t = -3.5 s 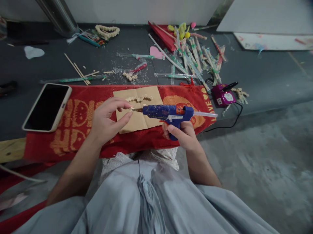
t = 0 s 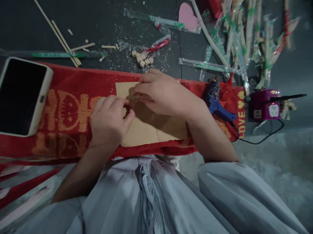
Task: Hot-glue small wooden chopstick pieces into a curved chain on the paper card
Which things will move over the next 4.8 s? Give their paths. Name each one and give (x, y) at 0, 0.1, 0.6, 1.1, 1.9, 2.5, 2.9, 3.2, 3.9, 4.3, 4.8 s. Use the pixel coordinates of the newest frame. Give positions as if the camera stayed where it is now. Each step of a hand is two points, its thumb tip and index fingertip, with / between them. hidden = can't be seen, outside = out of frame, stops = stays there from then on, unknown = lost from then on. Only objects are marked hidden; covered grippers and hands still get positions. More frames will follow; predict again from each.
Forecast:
curved chain of glued wooden pieces: (137, 97) (137, 98) (136, 99) (136, 100) (137, 100) (137, 101) (136, 102) stops
right hand: (137, 102)/(139, 102) (134, 102)/(139, 102) (131, 102)/(140, 104) (136, 102)/(142, 106) (138, 97)/(137, 106) (136, 98)/(136, 102) (138, 95)/(136, 101) (135, 98)/(136, 101) stops

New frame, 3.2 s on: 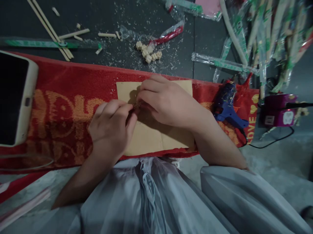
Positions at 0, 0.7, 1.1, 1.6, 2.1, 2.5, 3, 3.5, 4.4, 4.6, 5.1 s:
curved chain of glued wooden pieces: (139, 105) (139, 105) (139, 105) (139, 105) (139, 104) (139, 104) (140, 103) (152, 102) stops
left hand: (132, 110)/(134, 109) (133, 113)/(136, 108) (133, 112)/(135, 108) (133, 111)/(135, 108) (133, 111)/(134, 108) (134, 111)/(135, 107) (131, 112)/(133, 107) (129, 112)/(131, 107) (122, 110)/(128, 106) (128, 111)/(129, 107) (134, 109)/(132, 111)
right hand: (139, 101)/(139, 103) (139, 102)/(138, 105) (139, 102)/(138, 105) (140, 101)/(139, 104) (141, 98)/(138, 104) (140, 100)/(138, 104) (140, 100)/(139, 105) (154, 96)/(147, 103) (201, 116)/(195, 121) (188, 111)/(187, 113) (181, 106)/(177, 108)

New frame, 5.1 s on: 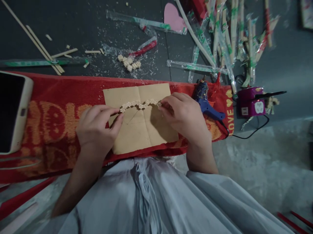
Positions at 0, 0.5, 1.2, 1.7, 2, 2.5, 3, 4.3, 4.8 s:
curved chain of glued wooden pieces: (141, 105) (140, 105) (141, 105) (140, 104) (131, 103) (131, 104) (130, 105) (140, 105) (128, 105)
left hand: (120, 112)/(120, 114) (120, 111)/(120, 113) (120, 113)/(119, 112) (119, 114)/(119, 112) (119, 116)/(123, 111) (121, 117)/(126, 110) (107, 110)/(109, 114) (128, 124)/(133, 116) (119, 115)/(118, 108)
right hand: (163, 106)/(160, 108) (162, 105)/(159, 106) (171, 110)/(165, 111) (151, 107)/(150, 112) (133, 106)/(129, 109) (133, 107)/(132, 111) (135, 105)/(133, 111) (158, 123)/(153, 124) (137, 102)/(133, 105)

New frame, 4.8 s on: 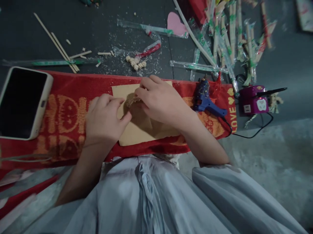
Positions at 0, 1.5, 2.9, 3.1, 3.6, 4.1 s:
curved chain of glued wooden pieces: (134, 100) (130, 106) (123, 113) (124, 109) (128, 102) (126, 111)
left hand: (125, 109)/(125, 102) (125, 111)/(124, 111) (113, 118)/(112, 118) (107, 118)/(107, 118) (110, 114)/(106, 112) (115, 118)/(115, 115)
right hand: (142, 96)/(138, 100) (133, 105)/(129, 109) (114, 117)/(119, 117) (117, 120)/(117, 107) (127, 106)/(128, 109) (128, 110)/(129, 112)

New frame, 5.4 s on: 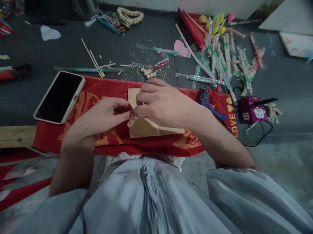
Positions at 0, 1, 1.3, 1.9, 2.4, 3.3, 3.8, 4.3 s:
curved chain of glued wooden pieces: (134, 118) (140, 96) (141, 87) (146, 99) (155, 70) (141, 73) (149, 69) (152, 74)
left hand: (133, 115)/(130, 117) (131, 94)/(131, 91) (142, 103)/(138, 95) (130, 99)/(128, 102) (101, 60)/(99, 76) (147, 82)/(143, 70) (136, 67)/(127, 70) (136, 79)/(128, 78)
right hand: (137, 108)/(141, 117) (141, 97)/(141, 101) (141, 88)/(141, 94) (147, 100)/(145, 103) (156, 75)/(158, 85) (146, 77)/(140, 66) (161, 79)/(159, 59) (162, 81)/(158, 67)

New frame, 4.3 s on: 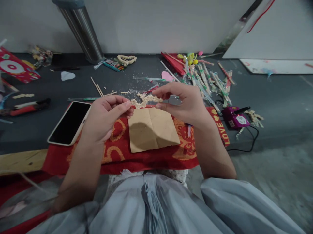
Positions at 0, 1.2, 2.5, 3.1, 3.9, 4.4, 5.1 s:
curved chain of glued wooden pieces: (146, 101) (155, 119) (152, 118) stops
left hand: (135, 106)/(129, 105) (146, 122)/(142, 122) (139, 123)/(139, 122) stops
right hand: (153, 105)/(150, 96) (166, 117)/(163, 117) stops

